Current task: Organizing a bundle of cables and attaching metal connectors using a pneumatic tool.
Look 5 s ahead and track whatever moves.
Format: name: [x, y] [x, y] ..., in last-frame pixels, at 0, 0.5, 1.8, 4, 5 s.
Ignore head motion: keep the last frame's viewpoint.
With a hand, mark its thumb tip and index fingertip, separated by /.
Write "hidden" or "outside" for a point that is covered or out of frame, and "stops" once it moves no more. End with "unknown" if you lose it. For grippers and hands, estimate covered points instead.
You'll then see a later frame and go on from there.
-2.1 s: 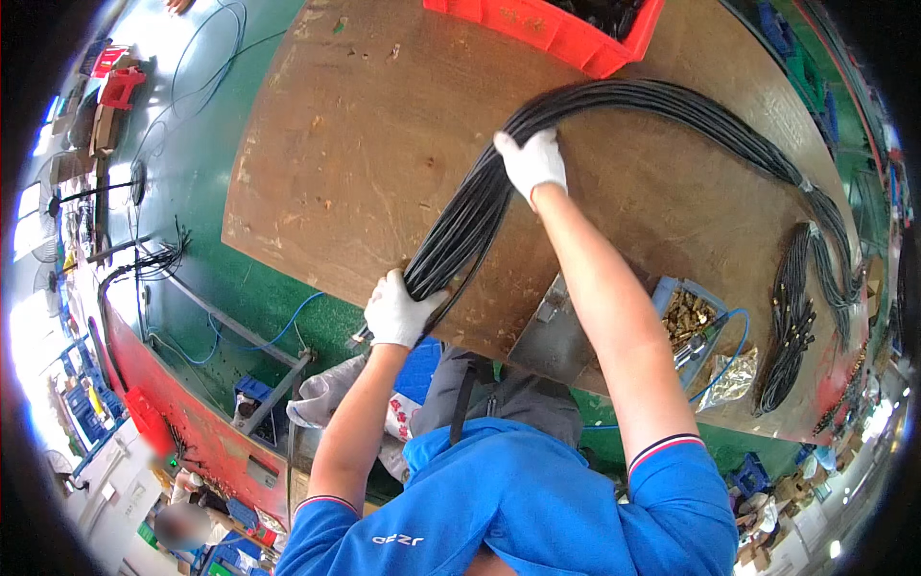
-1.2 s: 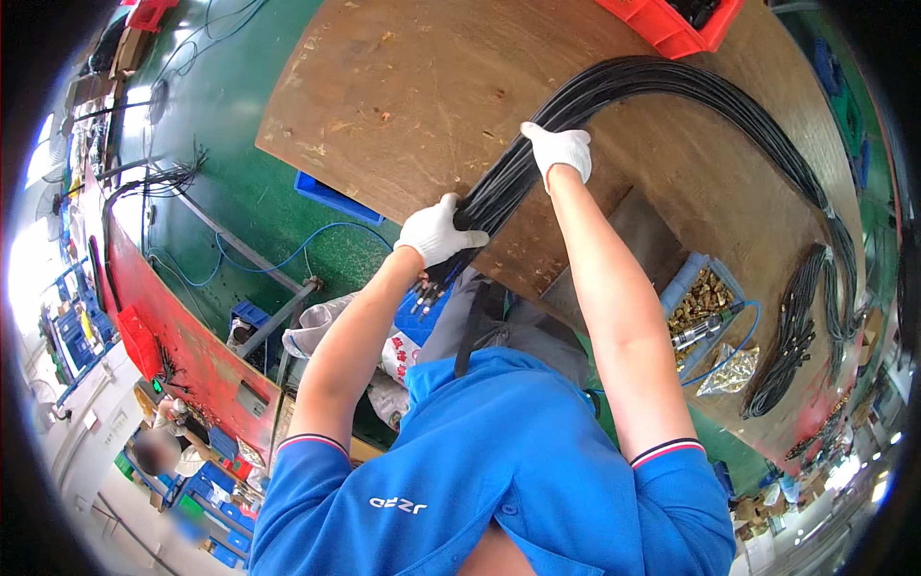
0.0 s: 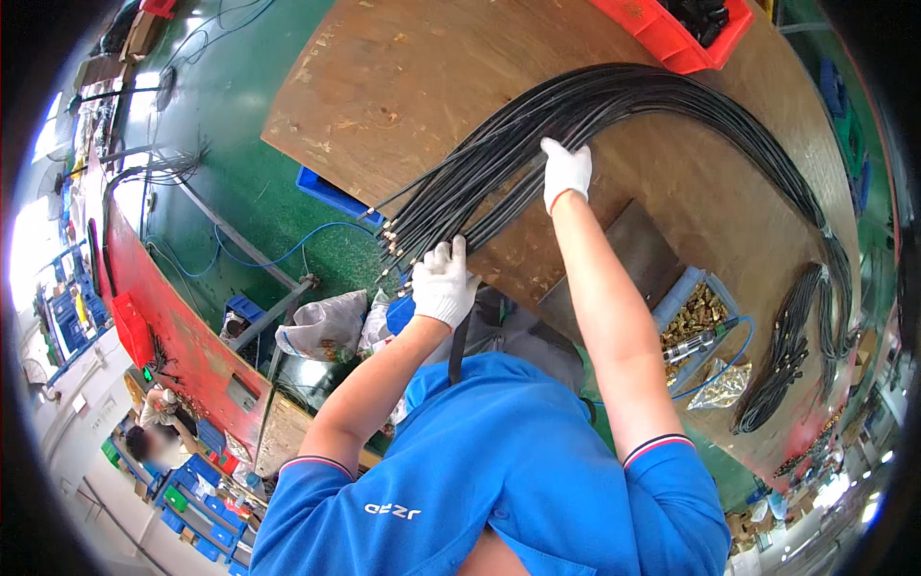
long bundle of black cables: [604, 91] [593, 88] [644, 79] stops
left hand: [480, 283]/[456, 241] [481, 245]/[458, 202] [473, 236]/[457, 202] stops
right hand: [543, 141]/[560, 134] [564, 118]/[576, 125] outside outside outside

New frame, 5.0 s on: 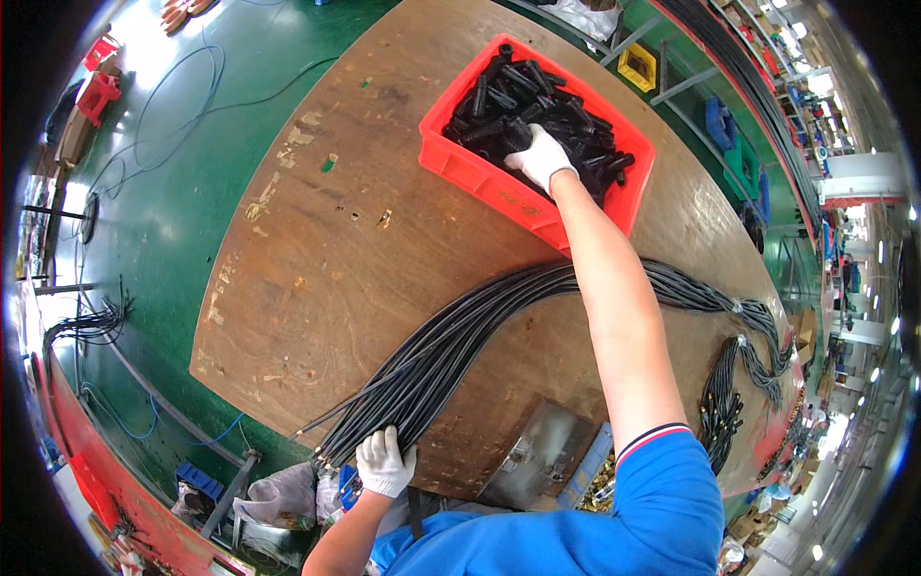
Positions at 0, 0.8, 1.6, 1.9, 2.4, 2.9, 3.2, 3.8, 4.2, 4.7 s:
long bundle of black cables: [540, 281] [540, 281] [548, 269] [556, 291] [473, 344] [456, 366] [460, 363] [491, 317] [507, 310] [501, 310]
handful of black rubber sleeves: [518, 135] [628, 164] [518, 469] [500, 487] [487, 531] [499, 551] [502, 549] [483, 503] [491, 418] [473, 452]
left hand: [411, 450]/[391, 428] [408, 445]/[387, 425] [398, 431]/[382, 422] [424, 459]/[419, 455] [448, 463]/[448, 469] [465, 459]/[465, 463] [465, 460]/[464, 463] [466, 464]/[462, 464] [445, 462]/[437, 462] [445, 467]/[443, 458]
right hand: [507, 160]/[525, 135] [606, 150]/[617, 154] [497, 476]/[503, 456] [480, 503]/[482, 478] [474, 550]/[471, 522] [489, 574]/[484, 552] [491, 573]/[487, 554] [466, 509]/[465, 488] [475, 410]/[489, 405] [455, 452]/[459, 440]

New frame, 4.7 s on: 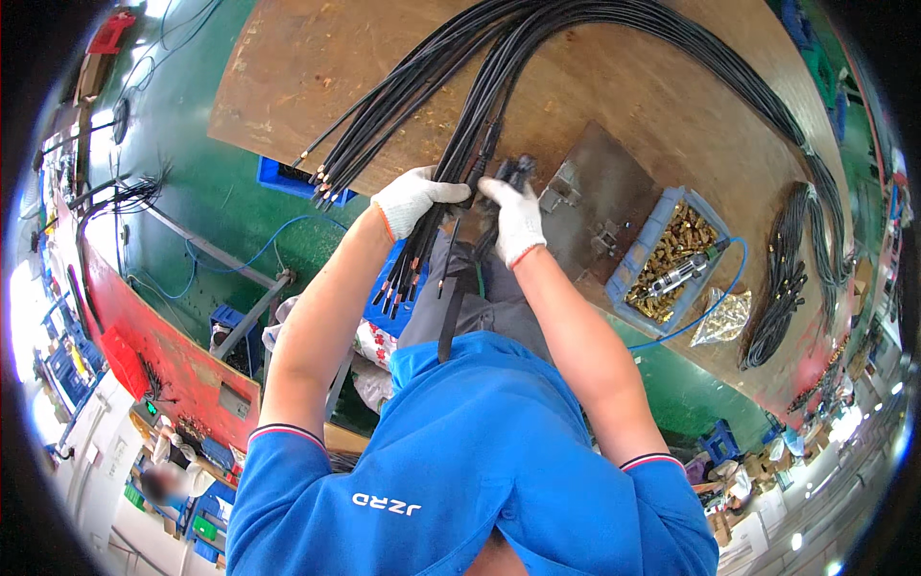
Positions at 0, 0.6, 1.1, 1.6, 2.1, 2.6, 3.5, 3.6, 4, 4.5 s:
long bundle of black cables: [540, 19] [518, 39] [515, 54] [512, 56] [532, 30] [537, 25] [511, 70] [511, 68] [520, 50] [547, 20]
handful of black rubber sleeves: [507, 184] [503, 236] [506, 296] [494, 310] [497, 238] [534, 163] [508, 326] [509, 326] [510, 278] [510, 152]
left hand: [468, 190]/[469, 186] [470, 195]/[470, 189] [486, 196]/[483, 194] [493, 197]/[486, 192] [484, 190]/[479, 193] [459, 192]/[456, 192] [499, 195]/[493, 193] [499, 195]/[493, 192] [499, 199]/[492, 197] [465, 174]/[463, 189]
right hand: [484, 177]/[491, 170] [486, 240]/[493, 218] [486, 320]/[485, 285] [480, 335]/[477, 307] [478, 246]/[481, 228] [513, 163]/[520, 164] [495, 349]/[492, 334] [495, 348]/[492, 337] [490, 286]/[489, 289] [496, 162]/[502, 167]

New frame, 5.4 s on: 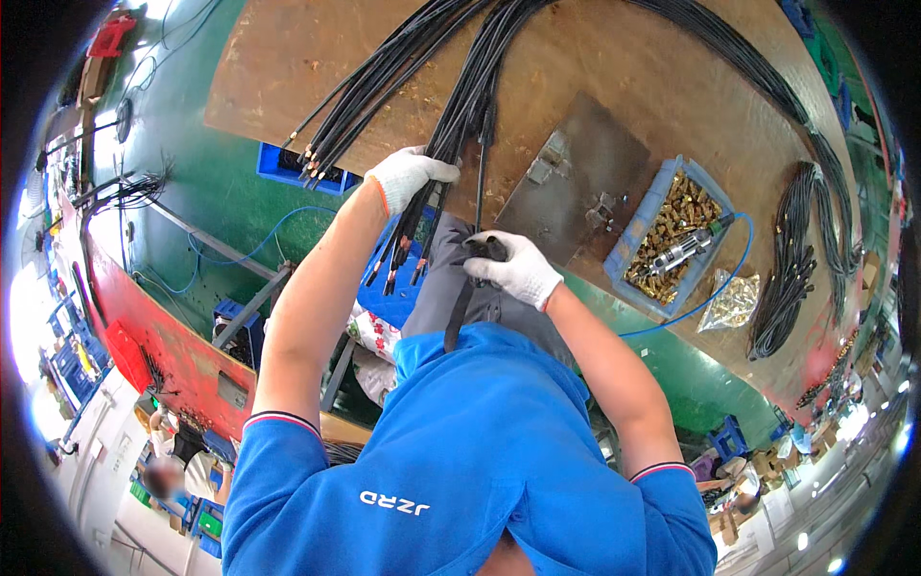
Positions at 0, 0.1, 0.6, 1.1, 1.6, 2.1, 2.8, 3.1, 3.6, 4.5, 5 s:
long bundle of black cables: [508, 17] [502, 26] [497, 38] [505, 20] outside [506, 20] [502, 29] [503, 24] outside outside [506, 23]
handful of black rubber sleeves: [488, 252] [483, 269] [481, 297] [483, 225] [495, 150] [487, 253] [465, 282] [461, 278] [475, 136] [484, 182] [489, 265]
left hand: [458, 173]/[455, 168] [463, 173]/[460, 167] [472, 173]/[470, 165] [466, 169]/[464, 169] [441, 162]/[442, 168] [445, 176]/[444, 178] [466, 177]/[459, 170] [468, 177]/[460, 174] [436, 154]/[435, 167] [444, 152]/[451, 164] [461, 173]/[456, 173]
right hand: [469, 266]/[468, 247] [467, 284]/[464, 263] [466, 315]/[464, 295] [464, 229]/[465, 228] [494, 127]/[484, 140] [474, 236]/[470, 232] [457, 301]/[457, 276] [451, 284]/[453, 282] [457, 132]/[461, 138] [494, 164]/[494, 157] [477, 276]/[474, 249]

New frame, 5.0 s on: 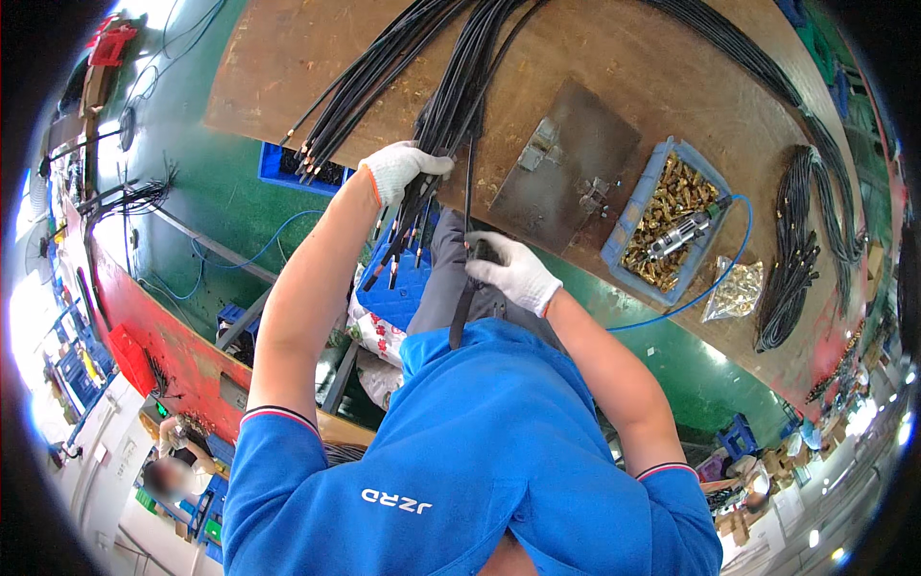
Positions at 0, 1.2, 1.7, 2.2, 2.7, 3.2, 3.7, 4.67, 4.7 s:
long bundle of black cables: [489, 17] [477, 30] outside outside outside outside outside outside outside
handful of black rubber sleeves: [482, 255] [469, 292] [450, 145] hidden hidden hidden hidden hidden hidden
left hand: [452, 164]/[448, 165] [450, 157]/[443, 156] [423, 138]/[425, 150] [436, 168]/[403, 152] [412, 146]/[393, 138] [415, 153]/[395, 146] [419, 159]/[399, 149] [414, 154]/[393, 146] [413, 152]/[392, 144]
right hand: [470, 265]/[468, 239] [452, 309]/[458, 290] [438, 151]/[458, 135] [463, 128]/[495, 119] [456, 106]/[475, 98] outside outside outside outside

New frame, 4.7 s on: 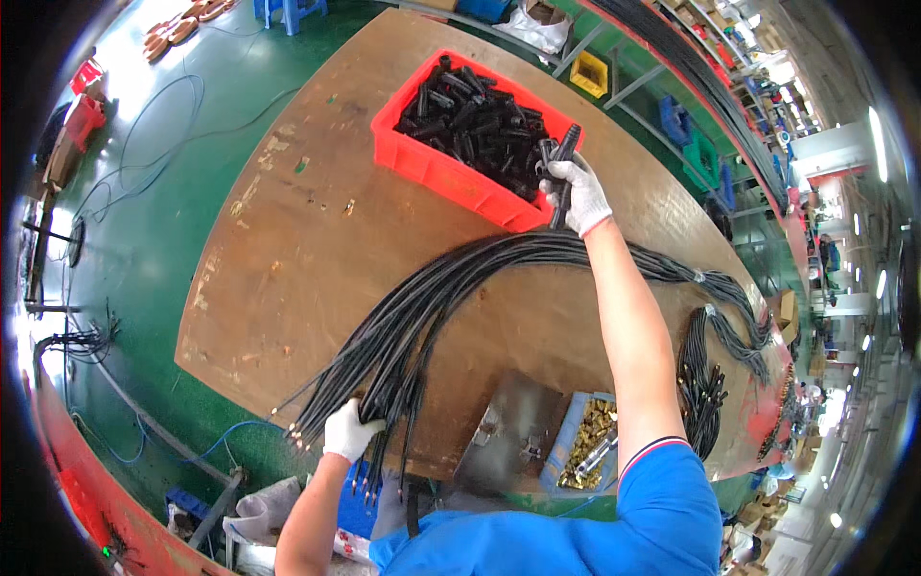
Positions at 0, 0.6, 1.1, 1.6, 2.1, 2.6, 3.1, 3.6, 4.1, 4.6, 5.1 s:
long bundle of black cables: [525, 249] [502, 253] [502, 263] [502, 261] [483, 267] [456, 300] [466, 283] [460, 280] [455, 276] [483, 277] [481, 277]
handful of black rubber sleeves: [561, 170] [473, 416] [435, 456] [434, 451] [441, 476] [440, 508] [438, 505] [417, 464] [422, 464] [436, 434] [445, 451]
left hand: [384, 422]/[363, 411] [401, 430]/[388, 425] [417, 432]/[409, 424] [377, 406]/[379, 419] [392, 429]/[390, 427] [414, 430]/[412, 427] [416, 431]/[411, 426] [397, 421]/[395, 429] [393, 429]/[385, 397] [423, 432]/[411, 428] [421, 441]/[414, 427]
right hand: [552, 162]/[553, 155] [460, 431]/[458, 411] [416, 471]/[414, 454] [427, 455]/[423, 447] [440, 490]/[435, 481] [442, 529]/[438, 516] [432, 513]/[430, 511] [396, 454]/[395, 448] [407, 448]/[402, 440] [431, 412]/[433, 405] [422, 433]/[418, 439]

